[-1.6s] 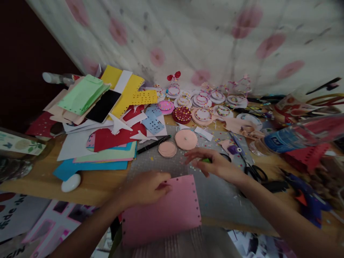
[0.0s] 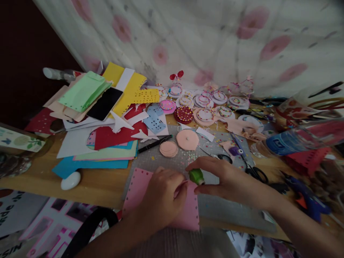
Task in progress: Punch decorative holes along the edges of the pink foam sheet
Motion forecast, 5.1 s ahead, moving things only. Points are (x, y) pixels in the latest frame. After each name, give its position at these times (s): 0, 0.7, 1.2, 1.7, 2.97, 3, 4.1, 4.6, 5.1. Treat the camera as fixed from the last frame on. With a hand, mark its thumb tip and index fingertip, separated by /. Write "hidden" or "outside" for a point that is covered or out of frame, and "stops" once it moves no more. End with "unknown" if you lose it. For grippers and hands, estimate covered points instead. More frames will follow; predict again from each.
pink foam sheet with punched edges: (162, 201) (174, 209) (173, 212) (173, 212) (170, 217) (170, 217) (171, 222) (170, 224) (172, 216)
small green craft punch: (197, 176) (191, 175) (188, 177) (188, 183) (183, 182) (183, 181) (188, 181) (186, 182) (188, 173)
left hand: (185, 183)/(183, 193) (182, 177)/(181, 186) (180, 181)/(178, 190) (178, 187)/(178, 195) (183, 196)/(183, 175) (184, 194)/(184, 175) (193, 192)/(192, 185) (190, 191)/(188, 186) (186, 182)/(192, 177)
right hand: (194, 189)/(186, 173) (197, 181)/(187, 163) (194, 158)/(191, 155) (194, 152)/(190, 152) (193, 178)/(192, 183) (193, 178)/(193, 182) (197, 177)/(195, 181) (196, 180)/(193, 180) (183, 186)/(180, 162)

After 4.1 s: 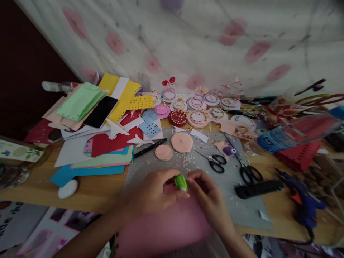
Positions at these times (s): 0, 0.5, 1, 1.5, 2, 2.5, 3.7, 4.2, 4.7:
pink foam sheet with punched edges: (164, 224) (163, 226) (165, 218) (169, 217) (171, 211) (167, 213) (163, 221) (159, 224) (162, 197)
small green craft punch: (181, 183) (177, 183) (178, 175) (180, 171) (180, 168) (175, 170) (176, 179) (201, 172) hidden
left hand: (185, 193)/(185, 187) (182, 192)/(181, 188) (179, 184)/(185, 179) (182, 179)/(186, 175) (182, 178)/(187, 174) (178, 177)/(177, 175) (181, 204)/(178, 173) (168, 202)/(174, 192) (128, 172)/(127, 154)
right hand: (188, 178)/(188, 183) (187, 181)/(186, 181) (176, 188)/(173, 165) (178, 181)/(176, 163) (179, 179)/(174, 163) (185, 179)/(183, 184) (183, 177)/(181, 174) (210, 162)/(200, 160) (204, 190)/(203, 194)

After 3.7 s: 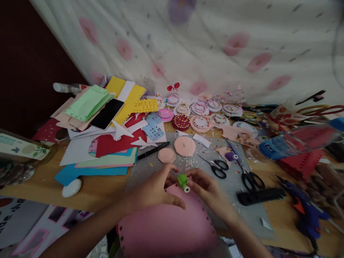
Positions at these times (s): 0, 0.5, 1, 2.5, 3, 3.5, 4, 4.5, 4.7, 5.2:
pink foam sheet with punched edges: (167, 224) (163, 225) (166, 198) (180, 214) (146, 212) (119, 211) (156, 217) (158, 223) (155, 223) (157, 228)
small green craft punch: (183, 181) (207, 173) hidden (240, 191) (227, 178) (229, 188) stops
left hand: (184, 207)/(182, 176) (172, 204)/(177, 195) (133, 173)/(132, 155) (146, 188)/(130, 158) unknown
right hand: (187, 181)/(184, 177) (213, 167)/(204, 164) (207, 194)/(206, 198) (225, 190)/(225, 195) (223, 178)/(220, 171) (246, 186)/(239, 181) (158, 210)/(166, 169) (172, 202)/(171, 201) (169, 205)/(168, 203) (173, 206)/(188, 228)

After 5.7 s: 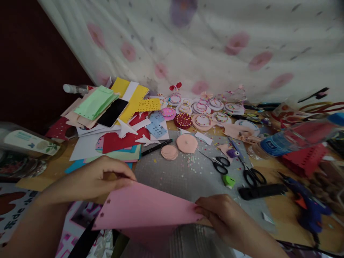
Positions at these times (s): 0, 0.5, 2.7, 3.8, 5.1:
pink foam sheet with punched edges: (148, 211) (146, 226) (133, 191) stops
black utility knife: (262, 191) (262, 191) (286, 196) (224, 207) (207, 222)
left hand: (133, 181)/(136, 186) (169, 204)/(170, 215) (176, 214)/(170, 176) (169, 202)/(174, 180) (179, 196)/(169, 167)
right hand: (199, 209)/(204, 225) (184, 209)/(191, 223) (297, 213)/(290, 196) (223, 219)/(222, 210) (216, 236)/(211, 217)

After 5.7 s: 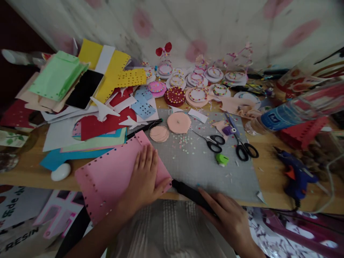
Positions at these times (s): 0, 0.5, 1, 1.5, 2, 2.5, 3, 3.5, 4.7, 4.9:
pink foam sheet with punched edges: (121, 176) (121, 176) (121, 176) (121, 176) (121, 176) (123, 185) stops
black utility knife: (195, 197) (194, 191) (195, 190) (192, 191) (186, 183) (186, 185) (180, 175) (171, 163) (166, 159) (191, 165)
left hand: (169, 178)/(158, 150) (169, 179)/(157, 151) (163, 177)/(158, 152) (159, 174)/(155, 151) (160, 174)/(154, 152) (157, 173)/(156, 154) (156, 174)/(153, 153) (157, 174)/(153, 152) (152, 183)/(157, 160) (150, 181)/(161, 163)
right hand: (202, 204)/(198, 189) (204, 201)/(199, 185) (205, 199)/(201, 184) (202, 201)/(199, 188) (196, 195)/(194, 181) (195, 197)/(193, 182) (190, 186)/(189, 173) (183, 173)/(182, 161) (173, 177)/(175, 167) (197, 179)/(197, 179)

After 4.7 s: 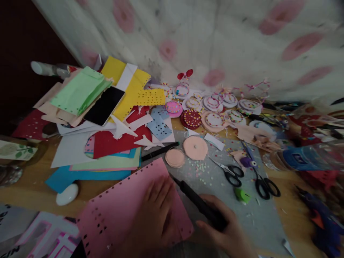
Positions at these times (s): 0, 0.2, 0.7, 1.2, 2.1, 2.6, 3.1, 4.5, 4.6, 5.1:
pink foam sheet with punched edges: (132, 211) (132, 211) (132, 211) (132, 211) (143, 209) (160, 224) (183, 244) (215, 222) (217, 225) (220, 233)
small green craft punch: (242, 195) (242, 195) (242, 195) (242, 195) (242, 195) (260, 196) (323, 212) (215, 186) (217, 191) (225, 211)
black utility knife: (201, 204) (232, 217) (324, 253) (312, 230) (303, 203) stops
narrow pink strip: hidden hidden hidden (141, 93) (137, 131) stops
left hand: (167, 215)/(174, 189) (166, 214)/(179, 193) (181, 206)/(186, 209) (131, 96)/(131, 88) (152, 177)/(152, 164) unknown
right hand: (198, 216)/(197, 202) (225, 223)/(221, 219) (294, 237)/(277, 225) (283, 223)/(291, 208) (259, 207)/(261, 192) (262, 199)/(260, 187) outside/(303, 190) (220, 197)/(208, 178) (223, 202)/(207, 180) (236, 229)/(214, 199)

